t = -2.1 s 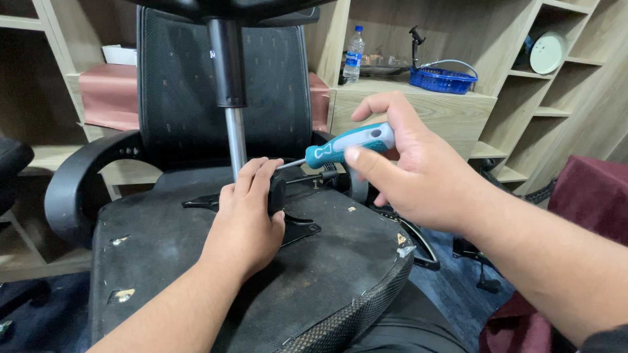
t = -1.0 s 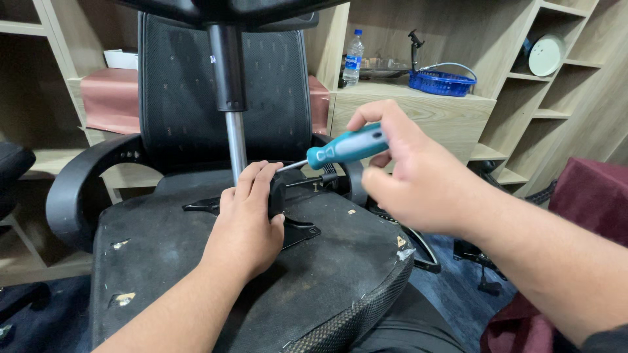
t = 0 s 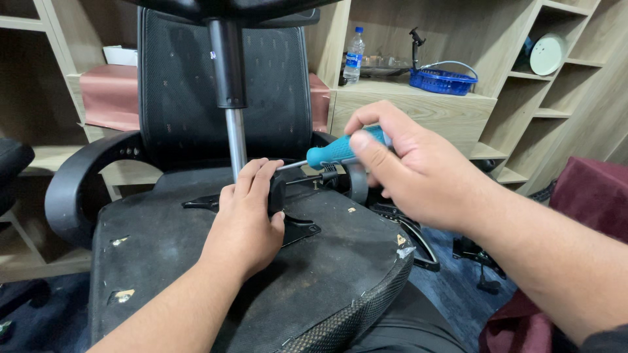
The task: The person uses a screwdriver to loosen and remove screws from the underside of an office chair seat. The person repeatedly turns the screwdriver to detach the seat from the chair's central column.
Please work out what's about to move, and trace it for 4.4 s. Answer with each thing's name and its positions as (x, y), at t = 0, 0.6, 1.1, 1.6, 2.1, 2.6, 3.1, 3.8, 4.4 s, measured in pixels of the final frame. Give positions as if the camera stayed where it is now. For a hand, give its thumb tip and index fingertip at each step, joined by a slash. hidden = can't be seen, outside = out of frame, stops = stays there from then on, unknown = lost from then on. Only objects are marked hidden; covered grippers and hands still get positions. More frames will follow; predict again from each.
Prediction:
teal and gray screwdriver: (334, 152) (337, 158) (337, 157) (336, 161) (337, 166) (328, 203) (337, 196) (333, 210) (330, 195)
left hand: (281, 219)/(276, 156) (281, 219)/(277, 157) (280, 219)/(277, 156) (280, 218)/(277, 156) (279, 219)/(277, 157) (278, 221)/(280, 159) (282, 215)/(224, 142) (281, 222)/(226, 176) (282, 220)/(232, 173)
right hand: (361, 150)/(351, 138) (365, 153)/(350, 147) (363, 140)/(349, 127) (356, 142)/(343, 145) (359, 188)/(345, 157) (329, 229)/(317, 193) (334, 215)/(336, 213) (340, 235)/(327, 225) (338, 220)/(320, 189)

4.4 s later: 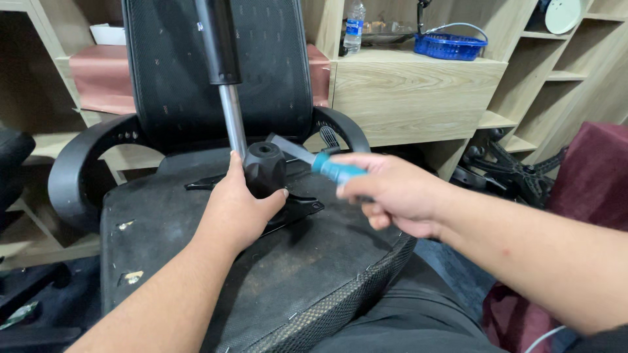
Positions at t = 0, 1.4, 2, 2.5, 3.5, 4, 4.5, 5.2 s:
teal and gray screwdriver: (332, 169) (333, 158) (324, 144) (323, 128) (343, 120) (348, 129) (346, 136) (349, 136)
left hand: (283, 196)/(230, 149) (284, 197)/(230, 151) (287, 197)/(234, 151) (284, 199)/(234, 152) (284, 184)/(281, 131) (289, 194)/(282, 128) (292, 199)/(284, 131) (291, 199)/(283, 133)
right hand: (341, 194)/(322, 164) (340, 171)/(327, 160) (323, 167)/(313, 131) (339, 167)/(338, 130) (364, 132)/(383, 89) (367, 133)/(375, 96) (373, 122)/(372, 121) (369, 132)/(366, 109)

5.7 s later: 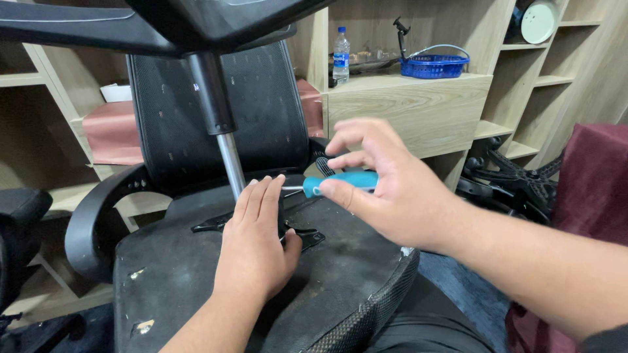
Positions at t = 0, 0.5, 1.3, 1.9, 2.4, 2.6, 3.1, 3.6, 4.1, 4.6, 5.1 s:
teal and gray screwdriver: (329, 183) (327, 168) (332, 170) (329, 169) (329, 170) (330, 169) (330, 171) (328, 170) (328, 173) (324, 169) (316, 173)
right hand: (329, 188)/(331, 146) (349, 181)/(338, 164) (355, 156)/(342, 158) (353, 171)/(332, 150) (356, 153)/(342, 156) (351, 168)/(335, 146) (351, 178)/(339, 138) (346, 166)/(339, 143) (348, 171)/(337, 144) (351, 175)/(332, 149) (346, 183)/(325, 158)

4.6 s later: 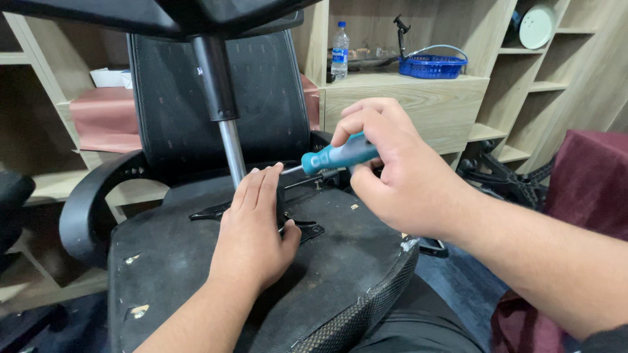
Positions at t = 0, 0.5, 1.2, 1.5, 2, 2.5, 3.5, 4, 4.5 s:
teal and gray screwdriver: (330, 159) (322, 162) (324, 162) (324, 161) (322, 160) (317, 159) (311, 154) (319, 156) (331, 157)
left hand: (289, 224)/(274, 159) (288, 222)/(275, 159) (288, 221)/(273, 162) (288, 221)/(275, 163) (290, 221)/(275, 162) (287, 223)/(274, 161) (284, 223)/(268, 163) (280, 227)/(265, 163) (280, 242)/(267, 171)
right hand: (356, 166)/(339, 138) (352, 173)/(331, 147) (347, 142)/(341, 142) (348, 153)/(344, 127) (339, 144)/(337, 131) (340, 146)/(325, 144) (322, 165)/(326, 128) (335, 146)/(336, 128) (353, 134)/(345, 127)

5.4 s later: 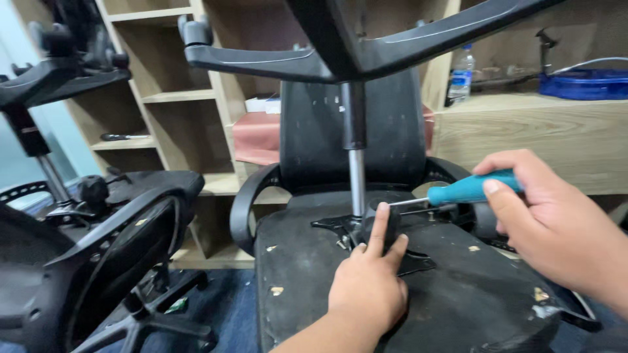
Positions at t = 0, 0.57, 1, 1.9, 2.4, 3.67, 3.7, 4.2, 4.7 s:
teal and gray screwdriver: (457, 192) (464, 192) (465, 193) (469, 195) (470, 192) (472, 190) (472, 189) (468, 185) (466, 187)
left hand: (397, 285)/(404, 239) (411, 259)/(400, 193) (386, 226)/(396, 203) (380, 229)/(390, 194) (386, 229)/(391, 191) (382, 230)/(387, 194) (381, 231)/(386, 196) (383, 224)/(386, 197) (383, 232)/(384, 202)
right hand: (494, 193)/(484, 177) (508, 183)/(496, 174) (504, 184)/(500, 176) (499, 182)/(494, 188) (516, 179)/(507, 173) (496, 183)/(499, 179) (497, 178)/(501, 183) (496, 173)/(492, 170) (509, 164)/(491, 152)

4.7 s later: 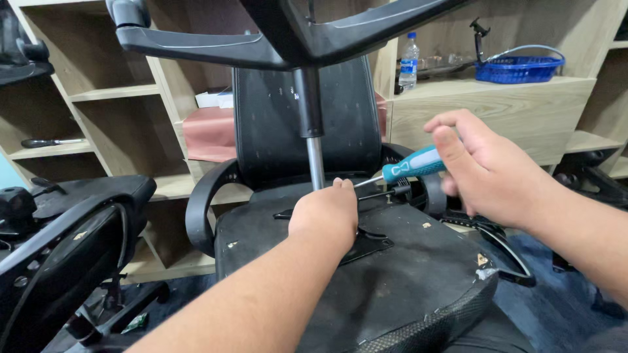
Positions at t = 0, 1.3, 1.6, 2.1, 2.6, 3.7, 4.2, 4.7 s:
left hand: (339, 219)/(338, 191) (338, 209)/(345, 184) (338, 211)/(344, 196) (336, 217)/(345, 181) (338, 213)/(345, 181) (337, 207)/(343, 180) (337, 210)/(342, 183) (339, 206)/(345, 177)
right hand: (440, 144)/(426, 134) (432, 152)/(434, 132) (427, 168)/(422, 134) (439, 157)/(433, 134) (437, 155)/(430, 136) (432, 158)/(418, 136) (429, 163)/(420, 133) (428, 162)/(419, 127)

